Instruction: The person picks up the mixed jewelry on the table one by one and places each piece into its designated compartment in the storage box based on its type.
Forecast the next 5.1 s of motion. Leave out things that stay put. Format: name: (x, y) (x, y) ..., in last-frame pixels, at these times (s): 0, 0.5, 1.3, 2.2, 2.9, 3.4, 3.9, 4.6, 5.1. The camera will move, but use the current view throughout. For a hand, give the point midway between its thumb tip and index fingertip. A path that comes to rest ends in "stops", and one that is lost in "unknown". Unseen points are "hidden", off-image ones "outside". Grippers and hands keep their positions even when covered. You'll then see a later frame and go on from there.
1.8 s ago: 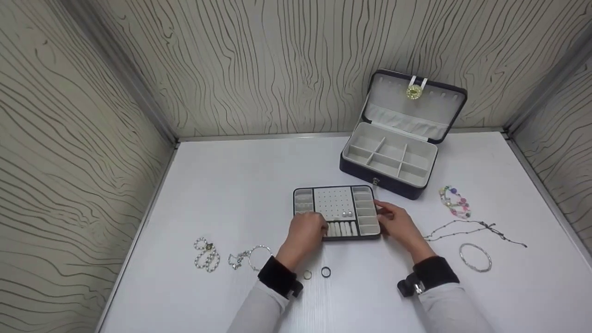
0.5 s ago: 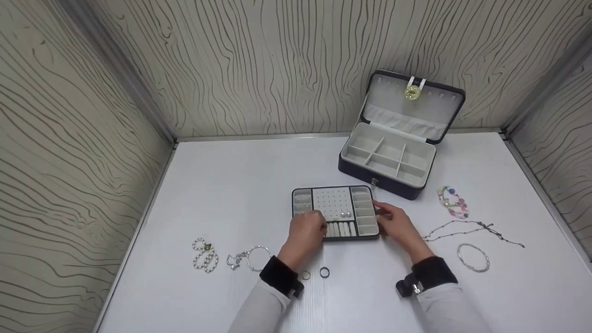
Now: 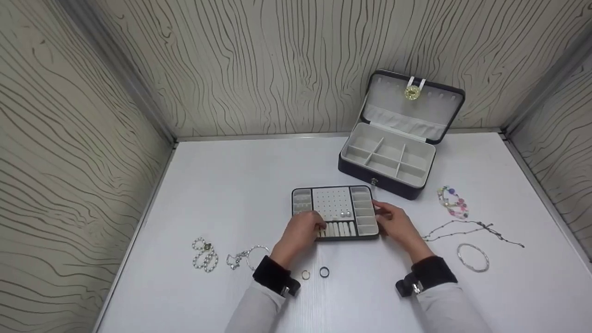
thin gold ring: (306, 275) (306, 275) (307, 275) (309, 256) (309, 254) (309, 244) (313, 229) hidden hidden
left hand: (328, 233) (317, 242) (310, 282) (315, 266) (317, 261) (317, 250) (320, 238) (333, 230) (334, 233)

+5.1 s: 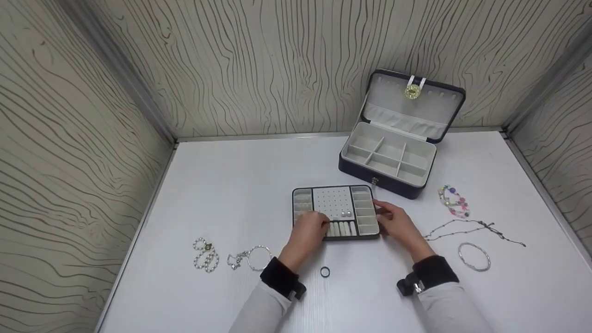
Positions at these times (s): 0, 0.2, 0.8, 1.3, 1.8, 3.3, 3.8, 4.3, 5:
black ring: (325, 272) (325, 272) (325, 272) (325, 272) (325, 272) (326, 271) (325, 264) (326, 261) (331, 243)
left hand: (334, 232) (335, 235) (337, 234) (335, 239) (334, 242) (335, 276) (332, 273) (329, 271) (338, 255)

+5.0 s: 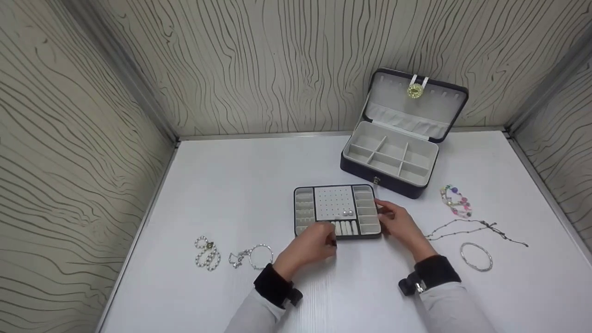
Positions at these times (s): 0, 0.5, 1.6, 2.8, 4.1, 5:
black ring: (332, 242) (338, 226) (340, 228) hidden hidden (341, 228)
left hand: (340, 254) (346, 237) (351, 238) (349, 238) (345, 238) (332, 231)

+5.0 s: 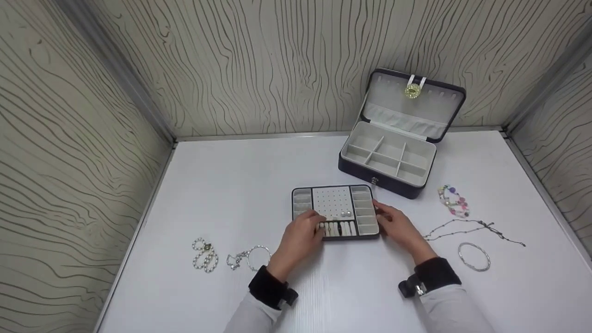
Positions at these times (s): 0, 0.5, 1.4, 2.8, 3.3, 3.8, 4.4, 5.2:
jewelry organizer tray: (334, 212) (335, 213) (335, 213) (282, 193) stops
navy jewelry box with lid: (392, 152) (392, 152) (392, 152) (392, 152) (392, 152) (392, 152) (392, 152) (378, 160)
left hand: (330, 232) (302, 233) (303, 236) (249, 214) stops
right hand: (382, 216) (383, 220) (382, 233) (329, 218) (341, 215) (426, 196) (434, 183) (426, 190)

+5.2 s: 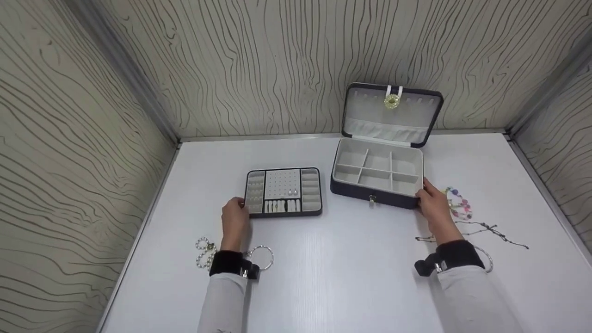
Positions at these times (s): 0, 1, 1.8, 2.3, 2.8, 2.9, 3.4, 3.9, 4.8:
navy jewelry box with lid: (380, 162) (365, 175) stops
colorful beaded bracelet: (457, 203) (457, 203) (457, 203) (457, 203) (457, 203) (457, 203) (457, 203) (457, 203) (461, 178)
left hand: (252, 212) (322, 204) (336, 210) (336, 213) (335, 207) stops
right hand: (429, 192) (419, 201) (419, 200) (420, 202) (419, 202) (419, 202) (442, 188) (470, 184) (466, 198)

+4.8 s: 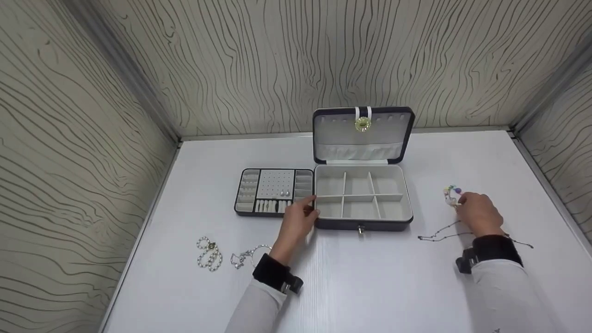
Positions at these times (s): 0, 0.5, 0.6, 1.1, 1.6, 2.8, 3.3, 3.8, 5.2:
colorful beaded bracelet: (453, 196) (455, 199) (456, 199) (468, 183) (455, 166) (389, 175) (384, 185) stops
right hand: (466, 213) (472, 206) (474, 200) (493, 168) (481, 144) (407, 166) (399, 182) (392, 184) (472, 232)

